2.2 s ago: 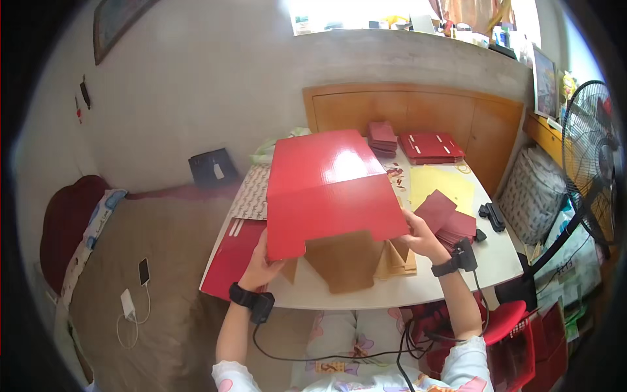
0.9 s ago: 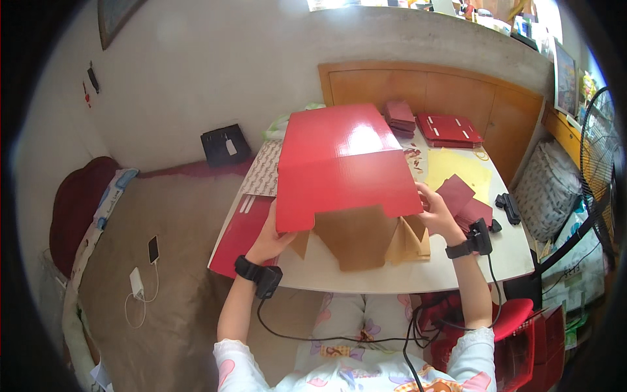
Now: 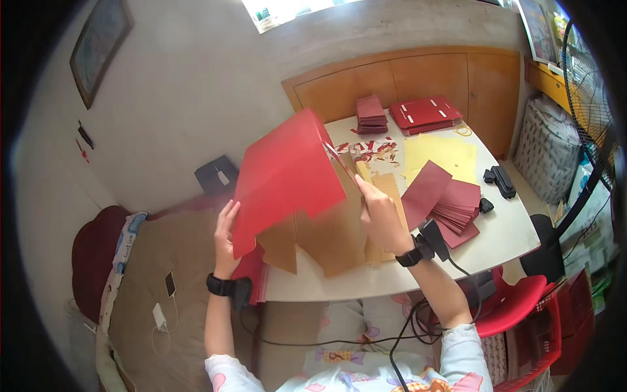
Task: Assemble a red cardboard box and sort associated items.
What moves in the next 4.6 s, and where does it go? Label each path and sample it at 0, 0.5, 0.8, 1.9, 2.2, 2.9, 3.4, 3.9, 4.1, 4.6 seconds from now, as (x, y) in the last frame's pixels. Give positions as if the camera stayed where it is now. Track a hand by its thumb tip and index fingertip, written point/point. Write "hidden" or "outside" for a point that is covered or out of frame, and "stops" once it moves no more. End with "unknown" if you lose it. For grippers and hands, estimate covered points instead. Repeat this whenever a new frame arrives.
red cardboard box: (292, 186) (287, 195) (295, 205) (283, 207) (286, 206) (287, 206) (291, 196) (290, 190) (289, 191) (286, 198)
left hand: (247, 229)/(234, 200) (276, 271)/(252, 246) (269, 272)/(261, 246) (258, 224)/(250, 196) (267, 228)/(259, 190) (264, 228)/(259, 189) (264, 219)/(264, 187) (257, 215)/(263, 190) (258, 215)/(263, 192) (278, 204)/(270, 184)
right hand: (365, 200)/(358, 177) (309, 172)/(286, 152) (315, 204)/(290, 188) (339, 196)/(325, 186) (335, 202)/(322, 191) (333, 199)/(322, 188) (322, 183)/(308, 174) (311, 170)/(286, 167) (310, 173)/(288, 171) (307, 208)/(301, 214)

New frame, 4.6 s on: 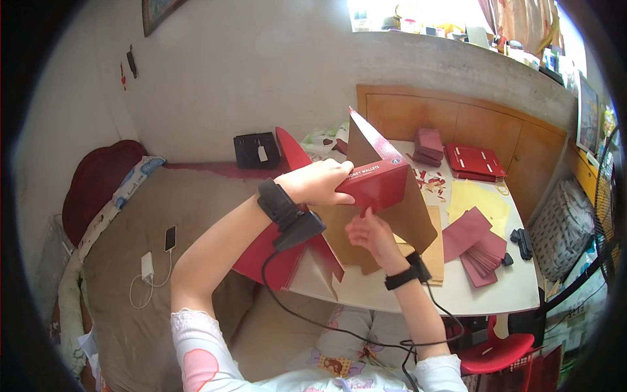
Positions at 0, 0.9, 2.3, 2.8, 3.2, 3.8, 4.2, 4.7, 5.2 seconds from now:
red cardboard box: (358, 196) (351, 198) (349, 205) (351, 205) (342, 206) (336, 199) (335, 191) (335, 194) (338, 199)
left hand: (350, 199)/(344, 177) (330, 187)/(331, 173) (342, 206)/(345, 184) (355, 193)/(357, 175) (322, 168)/(332, 181) (321, 229)/(307, 171) (323, 184)/(293, 155) (321, 176)/(292, 159) (325, 187)/(299, 170)
right hand: (369, 212)/(359, 215) (384, 267)/(388, 265) (362, 216)/(391, 188) (361, 210)/(391, 190) (362, 208)/(390, 190) (353, 204)/(381, 189) (350, 192)/(379, 179) (349, 196)/(380, 182) (330, 220)/(392, 189)

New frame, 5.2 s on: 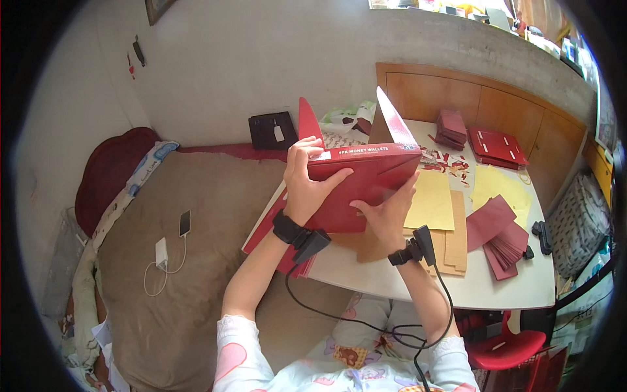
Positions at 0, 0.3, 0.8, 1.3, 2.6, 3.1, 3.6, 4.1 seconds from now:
red cardboard box: (361, 181) (362, 179) (352, 177) (340, 173) (351, 184) (370, 182) (370, 182) (374, 191)
left hand: (346, 169)/(319, 150) (346, 171)/(327, 146) (335, 175)/(324, 143) (314, 174)/(300, 144) (320, 229)/(288, 191) (310, 233)/(302, 199) (289, 234)/(299, 222) (295, 227)/(305, 218)
right hand: (351, 203)/(416, 172) (352, 197)/(416, 169) (368, 207)/(412, 174) (385, 237)/(400, 216) (390, 244)/(406, 198) (449, 231)/(439, 193) (456, 225)/(444, 190) (426, 199)/(422, 173)

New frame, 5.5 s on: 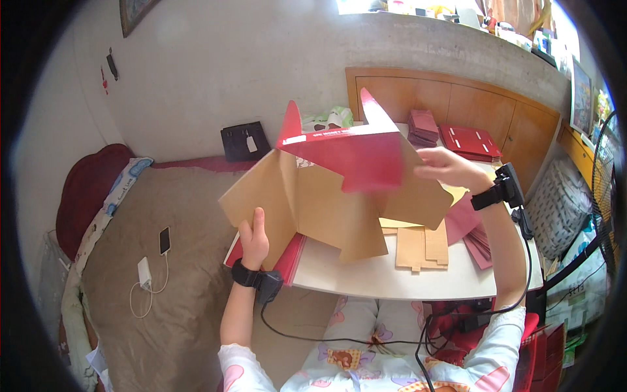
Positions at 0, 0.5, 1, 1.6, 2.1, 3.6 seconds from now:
red cardboard box: (341, 179) (324, 176) (338, 168) (358, 166) (373, 170) (353, 178)
left hand: (258, 208)/(269, 208) (247, 200)/(260, 212) (271, 212)/(287, 210) (349, 261)/(347, 228) (311, 242)/(316, 232) (338, 203)/(338, 160)
right hand: (416, 174)/(405, 164) (406, 246)/(400, 230) (399, 198)/(403, 184) (427, 120)/(418, 93) (390, 154)/(348, 136) (385, 196)/(369, 175)

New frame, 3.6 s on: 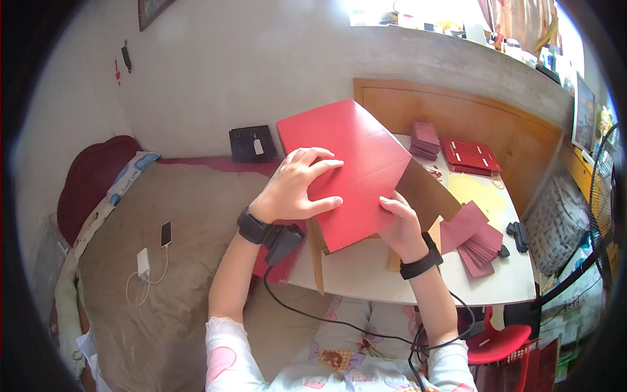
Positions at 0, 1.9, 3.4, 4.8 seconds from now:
red cardboard box: (353, 181) (347, 176) (352, 172) (330, 172)
left hand: (337, 203)/(339, 164) (342, 188)/(352, 148) (340, 184)/(353, 147) (349, 191)/(337, 145)
right hand: (381, 200)/(368, 180) (355, 227)/(359, 217) (423, 221)/(445, 212) (369, 207)/(377, 192)

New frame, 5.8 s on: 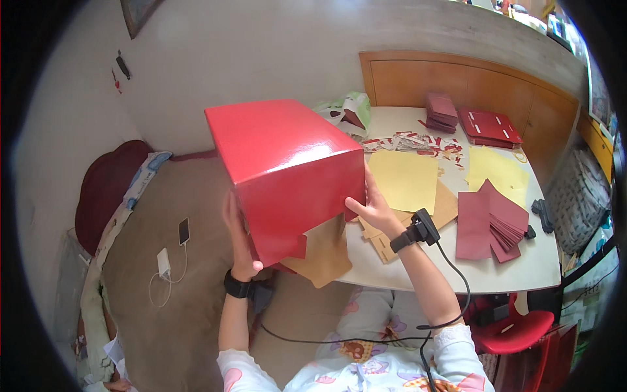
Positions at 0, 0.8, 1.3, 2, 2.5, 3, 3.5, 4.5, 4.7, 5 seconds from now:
red cardboard box: (292, 176) (374, 157) (390, 172) (385, 171) (391, 162) (393, 159) (394, 156) stops
left hand: (265, 263)/(233, 192) (313, 224)/(301, 170) (352, 223)/(330, 175) (360, 224)/(336, 191) (361, 204)/(344, 186) (365, 196)/(333, 172) (365, 190)/(337, 168) (370, 194)/(359, 136) (373, 193)/(377, 133) (374, 192)/(371, 136)
right hand: (346, 200)/(360, 157) (434, 184)/(455, 135) (436, 200)/(455, 165) (437, 215)/(436, 193) (436, 197)/(441, 180) (436, 189)/(453, 161) (434, 184)/(450, 160) (429, 191)/(447, 161) stops

